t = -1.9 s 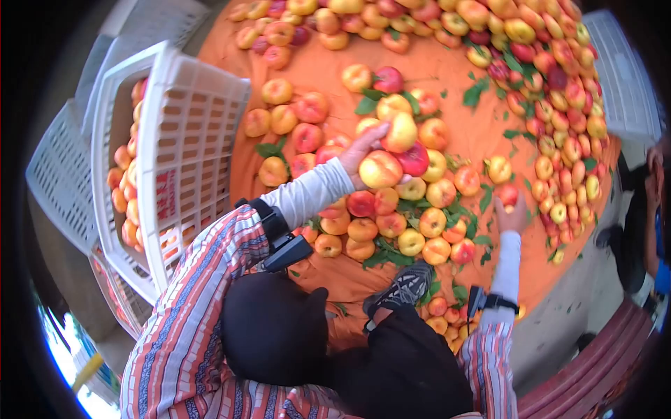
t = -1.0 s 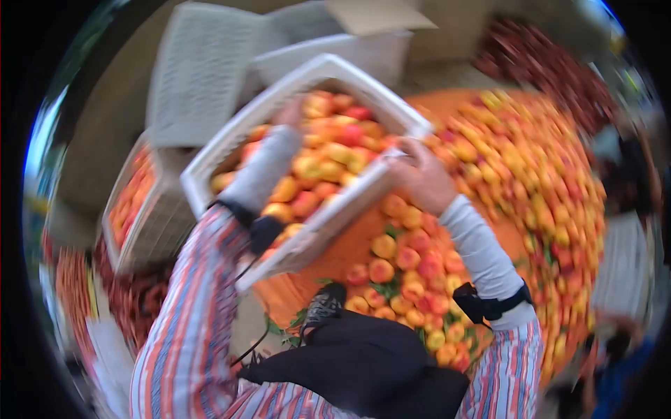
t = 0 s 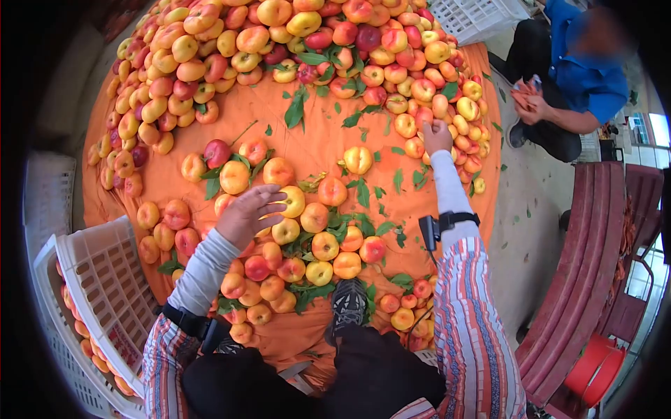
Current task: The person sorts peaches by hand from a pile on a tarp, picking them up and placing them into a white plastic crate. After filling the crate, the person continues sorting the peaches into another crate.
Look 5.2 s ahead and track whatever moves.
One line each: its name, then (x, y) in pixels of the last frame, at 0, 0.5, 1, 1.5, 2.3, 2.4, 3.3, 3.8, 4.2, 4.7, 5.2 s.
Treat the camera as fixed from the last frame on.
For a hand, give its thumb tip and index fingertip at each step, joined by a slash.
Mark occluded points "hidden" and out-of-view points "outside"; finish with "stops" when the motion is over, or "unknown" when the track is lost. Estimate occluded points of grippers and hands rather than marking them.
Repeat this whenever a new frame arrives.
red flat peach: (424, 117) (422, 122) (319, 186) (288, 204) (300, 217) (299, 217) (283, 222) outside outside hidden hidden
small yellow peach: hidden hidden hidden (395, 158) (422, 137) (422, 133) (381, 205) (431, 379) outside hidden hidden
left hand: (264, 193)/(278, 186) (282, 197)/(294, 192) (304, 198)/(306, 177) (295, 192)/(307, 183) (294, 203)/(302, 205) (292, 203)/(301, 203) (292, 222)/(298, 197) (397, 307)/(422, 285) (366, 332)/(380, 306) (194, 323)/(199, 310) (236, 282)/(239, 265)
right hand: (421, 121)/(430, 123) (414, 121)/(429, 122) (356, 163)/(347, 160) (322, 200)/(313, 193) (412, 144)/(430, 127) (413, 139)/(431, 121) (386, 186)/(381, 187) (433, 314)/(414, 284) (458, 409)/(469, 380) (440, 406)/(442, 404) (423, 235)/(427, 225)

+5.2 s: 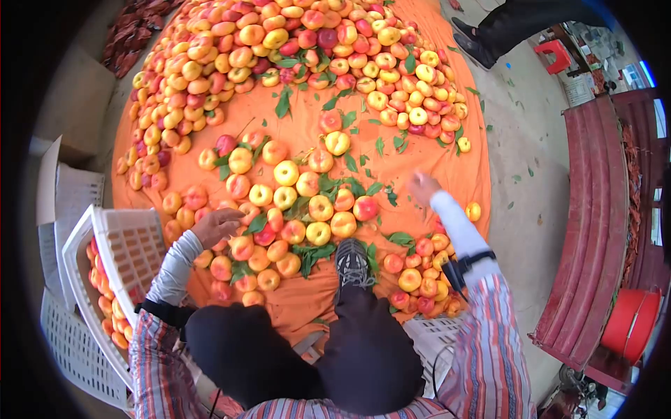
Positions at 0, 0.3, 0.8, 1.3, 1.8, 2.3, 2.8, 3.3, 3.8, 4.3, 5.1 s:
yellow and red peach: hidden hidden (405, 145) (329, 175) (331, 178) (321, 179) (327, 180) (325, 177) (335, 195) (330, 185) (315, 182)
orange flat peach: (389, 117) (389, 117) (389, 117) (371, 118) (357, 123) (325, 149) (335, 150) (325, 144) (332, 152) (330, 143) (317, 139)
small red peach: hidden hidden (391, 122) (387, 121) (357, 143) (399, 160) stops
red and yellow flat peach: hidden hidden (413, 122) (413, 122) (413, 122) (408, 119) (380, 118) (346, 153) (352, 169) (352, 173) (338, 169)
left hand: (237, 224)/(242, 215) (287, 158)/(291, 156) (346, 166)/(352, 167) (327, 155)/(334, 161) (335, 151)/(339, 153) (321, 153)/(331, 159) (329, 156)/(337, 159) (309, 151)/(330, 146) (319, 162)/(342, 161) (314, 156)/(340, 153) (303, 150)/(328, 149)
right hand: (405, 185)/(410, 178) (386, 119)/(398, 98) (396, 147)/(408, 133) (370, 123)/(387, 116) (352, 132)/(364, 134) (399, 120)/(414, 114) (373, 124)/(393, 114) (339, 172)/(349, 146) (348, 176)/(353, 154) (426, 126)/(442, 130) (415, 120)/(431, 120)

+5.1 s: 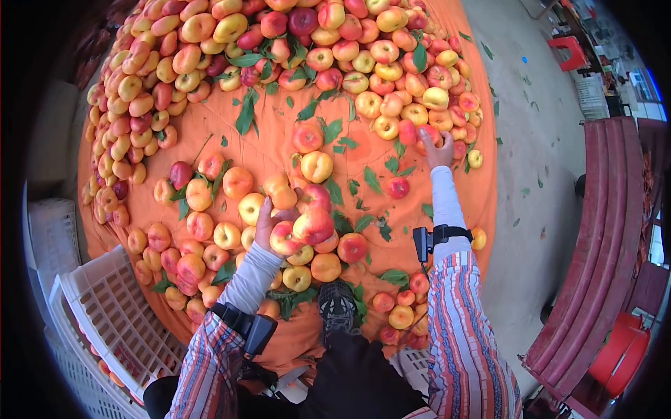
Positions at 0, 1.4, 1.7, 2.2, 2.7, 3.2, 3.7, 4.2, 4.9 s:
yellow and red peach: (285, 239) (119, 286) (95, 381) hidden hidden hidden hidden hidden hidden
orange flat peach: (280, 191) (85, 238) hidden hidden hidden hidden hidden hidden hidden
red and yellow flat peach: (313, 226) (106, 295) hidden hidden hidden hidden hidden hidden hidden
large red-orange flat peach: (428, 139) (162, 282) (89, 358) (86, 375) (123, 405) outside stops
red-orange flat peach: hidden (146, 253) (64, 342) hidden hidden hidden hidden hidden hidden
red peach: hidden hidden hidden (80, 342) (80, 342) (92, 351) hidden hidden hidden
left hand: (265, 195)/(300, 189) (75, 250)/(104, 232) unknown
right hand: (420, 133)/(439, 130) (134, 228)/(132, 244) unknown

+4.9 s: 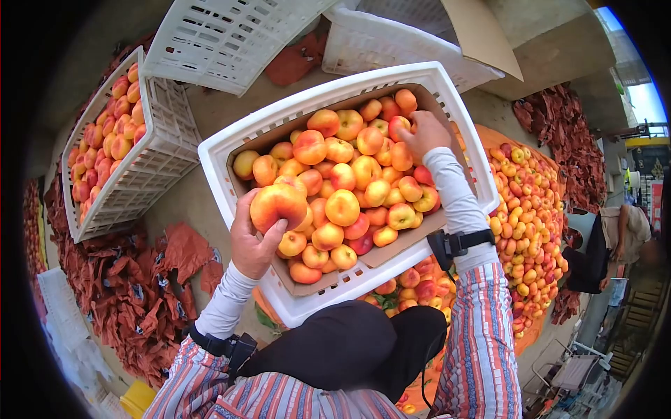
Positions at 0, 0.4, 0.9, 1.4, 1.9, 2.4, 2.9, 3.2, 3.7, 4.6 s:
large red-orange flat peach: (279, 208) (278, 208) (278, 208) (269, 207) (224, 203) (209, 200) (209, 203) (210, 201) (219, 202) (251, 200)
mottled orange-red peach: (309, 147) (309, 147) (309, 147) (309, 147) (309, 147) (309, 147) (280, 190) (288, 186) (373, 222) (357, 259)
left hand: (283, 221)/(263, 190) (283, 222)/(264, 189) (282, 222)/(263, 189) (275, 221)/(253, 190) (224, 215)/(217, 194) (202, 209)/(207, 195) (203, 211)/(209, 199) (202, 210)/(210, 196) (209, 211)/(218, 195) (246, 199)/(249, 193)
right hand: (400, 128)/(414, 116) (420, 112)/(431, 103) (422, 101)/(433, 100) (405, 103)/(417, 89) (314, 161)/(299, 132) (285, 155)/(287, 129) (285, 206)/(269, 170) (292, 208)/(284, 165) (361, 238)/(378, 202) (313, 214)/(335, 192)

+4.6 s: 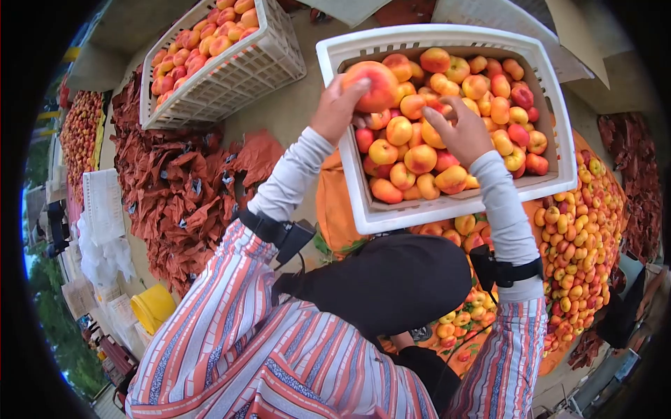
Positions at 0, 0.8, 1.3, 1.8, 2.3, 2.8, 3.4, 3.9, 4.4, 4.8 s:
large red-orange flat peach: (369, 87) (478, 155) (477, 158) (479, 160) (477, 161) (475, 161) (475, 162) (476, 163) stops
left hand: (367, 81)/(366, 84) (383, 158)/(379, 144) (383, 115)/(382, 102) (391, 83)/(384, 64) (376, 108)/(382, 90) (409, 79)/(401, 53) (418, 80)/(420, 59) (434, 71)/(439, 59) (437, 96)/(444, 73) (429, 108)/(442, 80)
right hand: (424, 118)/(443, 111) (485, 153)/(489, 141) (485, 157)/(489, 143) (486, 160)/(492, 144) (483, 162)/(491, 145) (480, 161)/(490, 144) (477, 164)/(491, 148) (478, 167)/(491, 149) stops

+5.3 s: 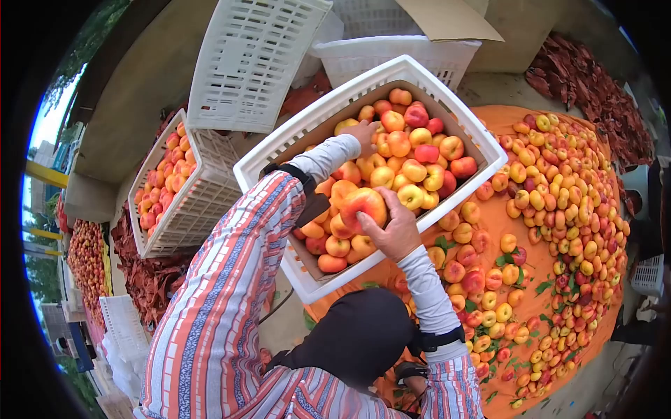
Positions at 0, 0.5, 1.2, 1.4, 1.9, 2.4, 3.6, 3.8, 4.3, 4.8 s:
large red-orange flat peach: (364, 211) (364, 212) (365, 211) (365, 212) (369, 213) (369, 215) (413, 246) (421, 253) (427, 263) (414, 271)
left hand: (374, 147)/(377, 126) (388, 157)/(382, 121) (417, 130)/(406, 101) (426, 125)/(430, 116) (438, 134)/(442, 109) (441, 188)/(448, 174) (464, 161)/(460, 146) (456, 152)/(457, 138) (466, 173)/(459, 160) (478, 168)/(467, 156)
right hand: (361, 216)/(377, 190) (358, 220)/(375, 192) (362, 222)/(379, 191) (362, 221)/(378, 189) (367, 222)/(383, 192) (365, 225)/(383, 193) (420, 247)/(427, 230) (428, 253)/(434, 239) (433, 265)/(441, 253) (418, 272)/(428, 259)

